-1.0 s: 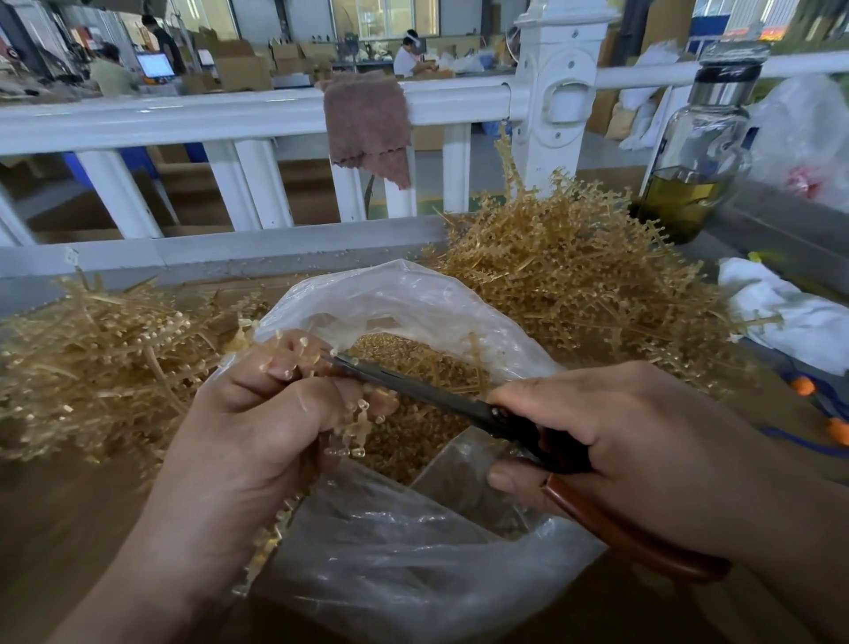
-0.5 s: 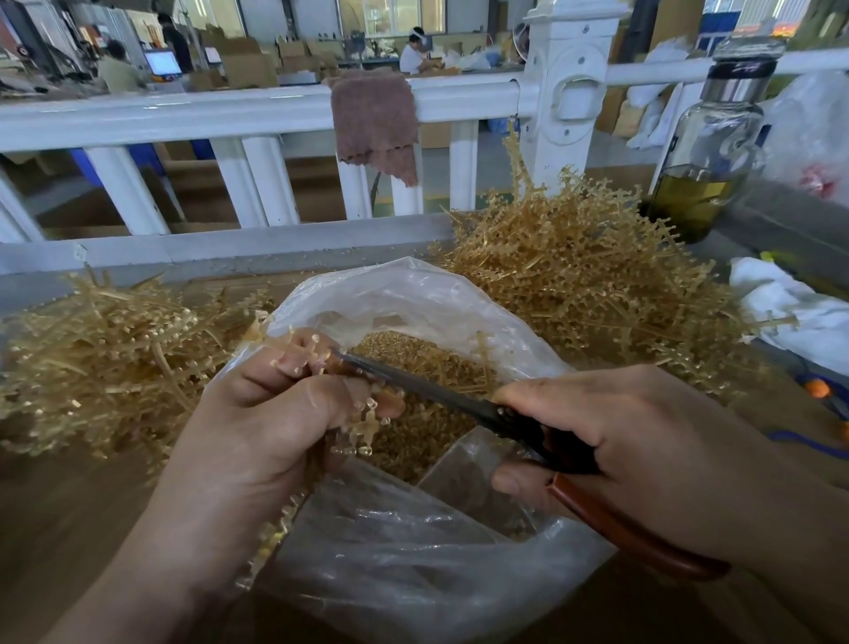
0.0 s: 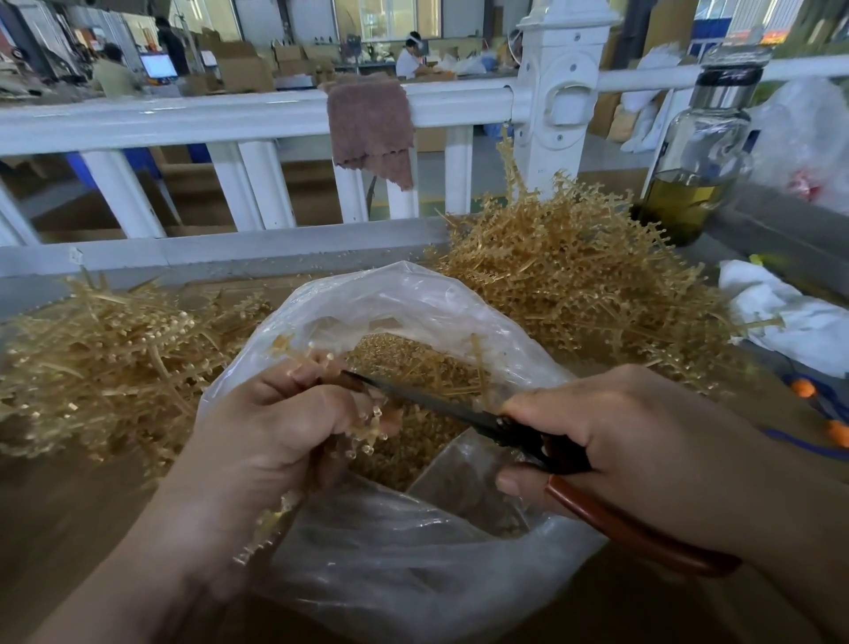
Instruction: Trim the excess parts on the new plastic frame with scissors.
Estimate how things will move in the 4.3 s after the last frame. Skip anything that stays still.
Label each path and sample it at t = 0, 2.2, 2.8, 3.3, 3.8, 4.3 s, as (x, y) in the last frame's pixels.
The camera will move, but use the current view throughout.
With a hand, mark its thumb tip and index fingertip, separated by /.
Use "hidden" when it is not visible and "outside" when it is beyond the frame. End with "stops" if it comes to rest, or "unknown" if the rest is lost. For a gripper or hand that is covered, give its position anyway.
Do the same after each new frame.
scissors with red-brown handles: (517, 434) (493, 407) (494, 406) (495, 408) (495, 413) (495, 406)
amber branched plastic frame: (345, 428) (361, 387) (361, 385) (361, 387) (364, 391) (364, 404)
left hand: (365, 420)/(373, 415) (358, 355)/(367, 359) (340, 350)/(365, 353) (355, 339)/(365, 353) (350, 334)/(364, 351) (352, 352)/(359, 352)
right hand: (496, 480)/(526, 467) (462, 456)/(465, 413) (473, 452)/(493, 439) (476, 443)/(495, 438) (476, 444)/(505, 449) (468, 450)/(506, 439)

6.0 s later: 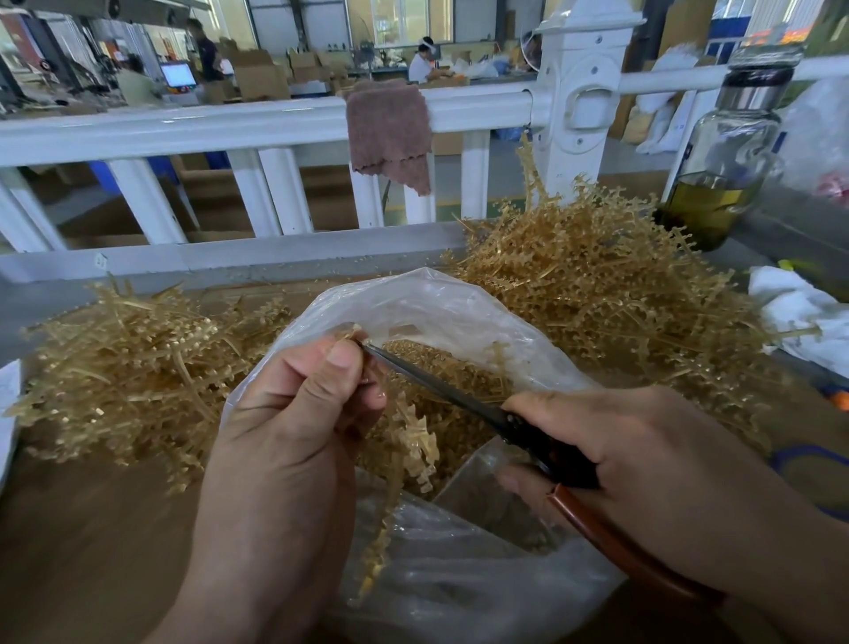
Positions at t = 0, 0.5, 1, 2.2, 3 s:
left hand: (353, 355)/(365, 360) (353, 354)/(365, 362) (355, 348)/(367, 355) (357, 348)/(368, 374) (365, 355)/(379, 380)
right hand: (503, 470)/(506, 453) (512, 460)/(525, 462) (511, 454)/(525, 464) (488, 470)/(501, 447) (494, 459)/(511, 466)

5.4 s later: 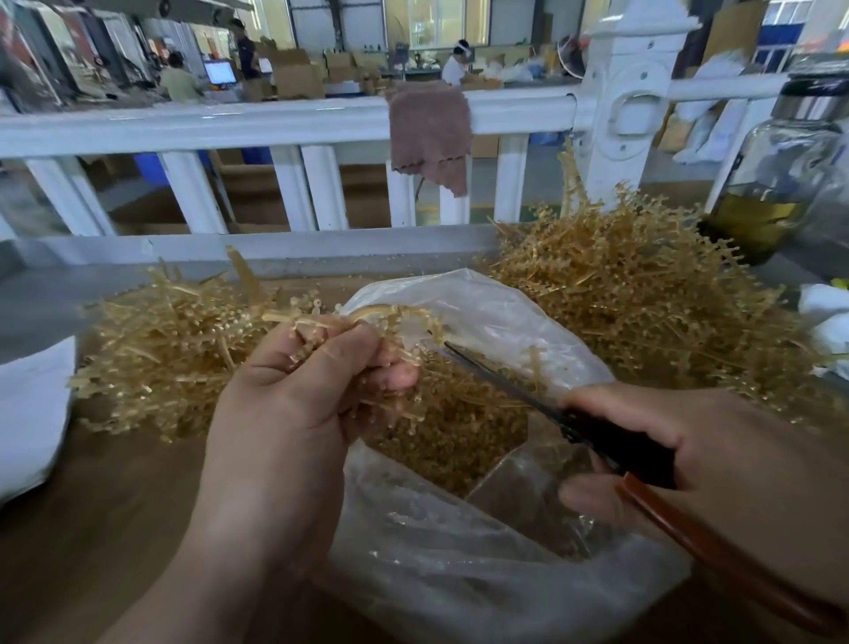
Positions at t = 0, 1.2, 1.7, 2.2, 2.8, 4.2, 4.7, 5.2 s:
amber branched plastic frame: (356, 325) (360, 322) hidden hidden (365, 333) (374, 335) stops
left hand: (370, 328)/(369, 335) (386, 337)/(387, 339) unknown

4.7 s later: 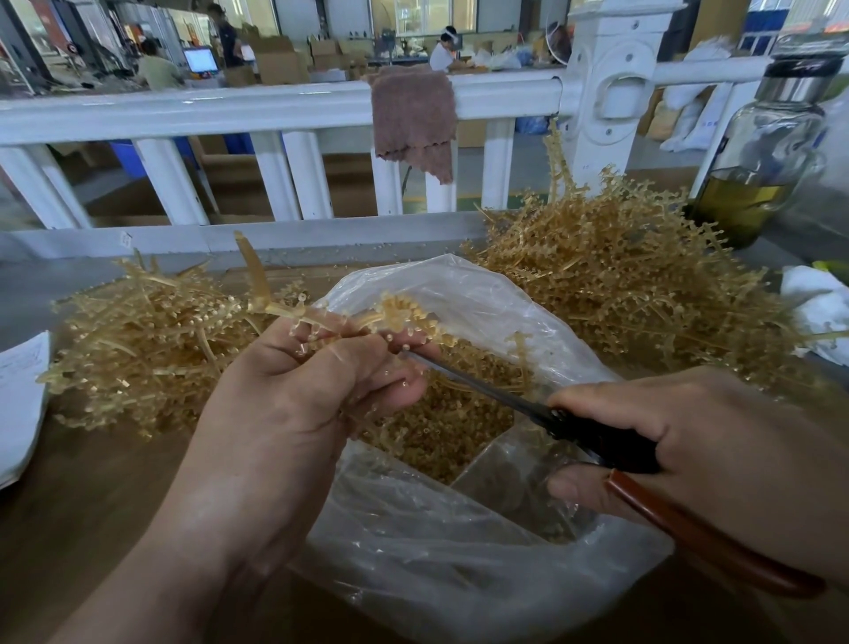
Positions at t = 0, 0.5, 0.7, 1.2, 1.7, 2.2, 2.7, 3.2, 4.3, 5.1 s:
scissors with red-brown handles: (565, 424) (563, 423) (563, 426) (554, 423) (549, 424) (550, 424) (549, 425) (551, 428) (546, 434) (543, 426)
left hand: (378, 345)/(394, 350) (391, 346)/(404, 344) (383, 348)/(398, 367) (379, 347)/(399, 361) (383, 337)/(396, 360) (389, 351)/(406, 356) (411, 355)/(409, 375) (391, 357)/(403, 370) (390, 369)/(415, 379) (392, 356)/(404, 365)
right hand: (552, 491)/(539, 448) (552, 490)/(572, 460) (553, 487)/(583, 460) (536, 482)/(555, 447) (536, 483)/(553, 453) (539, 487)/(556, 452) (540, 489)/(532, 442) (537, 492)/(536, 443) (527, 493)/(540, 452) (527, 486)/(534, 442)

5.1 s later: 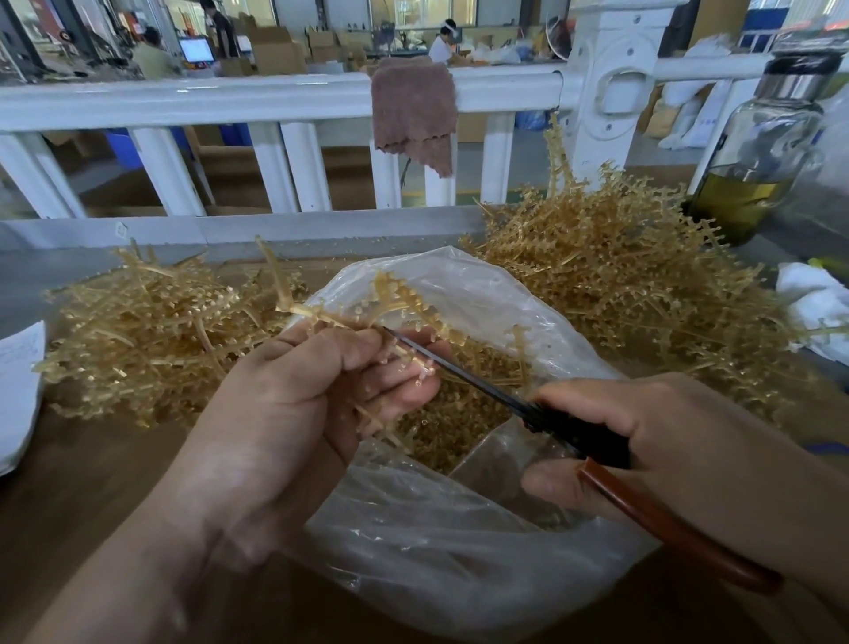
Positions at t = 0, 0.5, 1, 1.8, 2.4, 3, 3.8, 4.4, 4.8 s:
scissors with red-brown handles: (543, 418) (545, 418) (548, 422) (546, 427) (548, 421) (566, 435) (564, 400) (564, 403) (556, 401)
amber branched plastic frame: (362, 324) (372, 332) (373, 334) (372, 332) (373, 335) (375, 337) (400, 352) (407, 355) (410, 355)
left hand: (394, 348)/(405, 358) (393, 352)/(418, 356) (405, 358)/(420, 357) (401, 360)/(410, 369) (398, 372)/(408, 377) (384, 338)/(401, 347) (399, 336)/(395, 347) (396, 347)/(389, 351) (413, 339)/(401, 359)
right hand: (528, 476)/(533, 435) (525, 474)/(554, 447) (525, 474)/(564, 453) (524, 471)/(567, 456) (524, 464)/(546, 444) (559, 486)/(546, 455) (545, 461)/(569, 429) (551, 474)/(552, 423) (551, 467)/(534, 418)

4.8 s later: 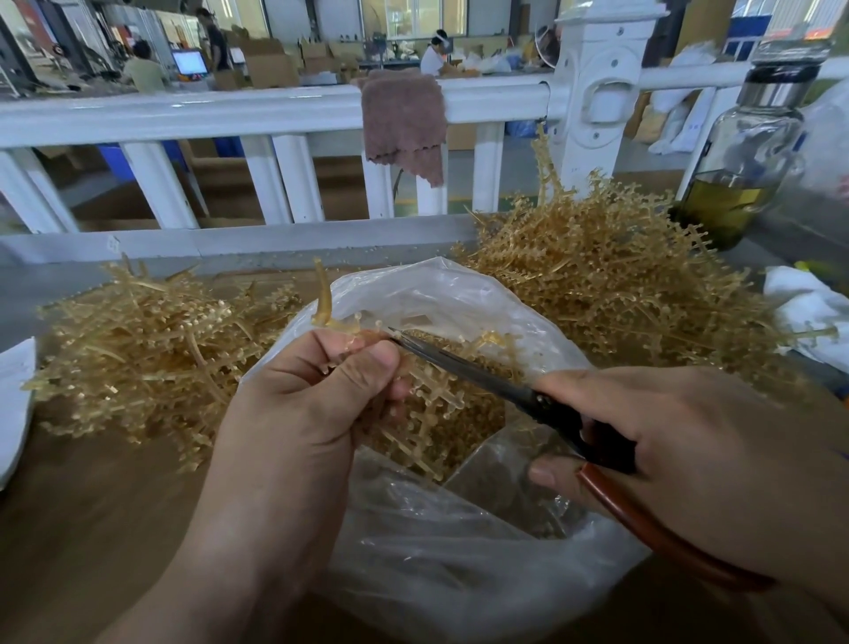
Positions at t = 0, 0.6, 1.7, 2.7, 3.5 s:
scissors with red-brown handles: (545, 408) (551, 413) (553, 416) (526, 410) (534, 415)
left hand: (402, 349)/(391, 369) (399, 354)/(392, 365) (392, 349)/(395, 370) (382, 334)/(378, 362) (384, 348)/(389, 364)
right hand: (541, 474)/(525, 425) (542, 468)/(557, 449) (537, 467)/(577, 459) (509, 473)/(525, 428) (513, 468)/(545, 446)

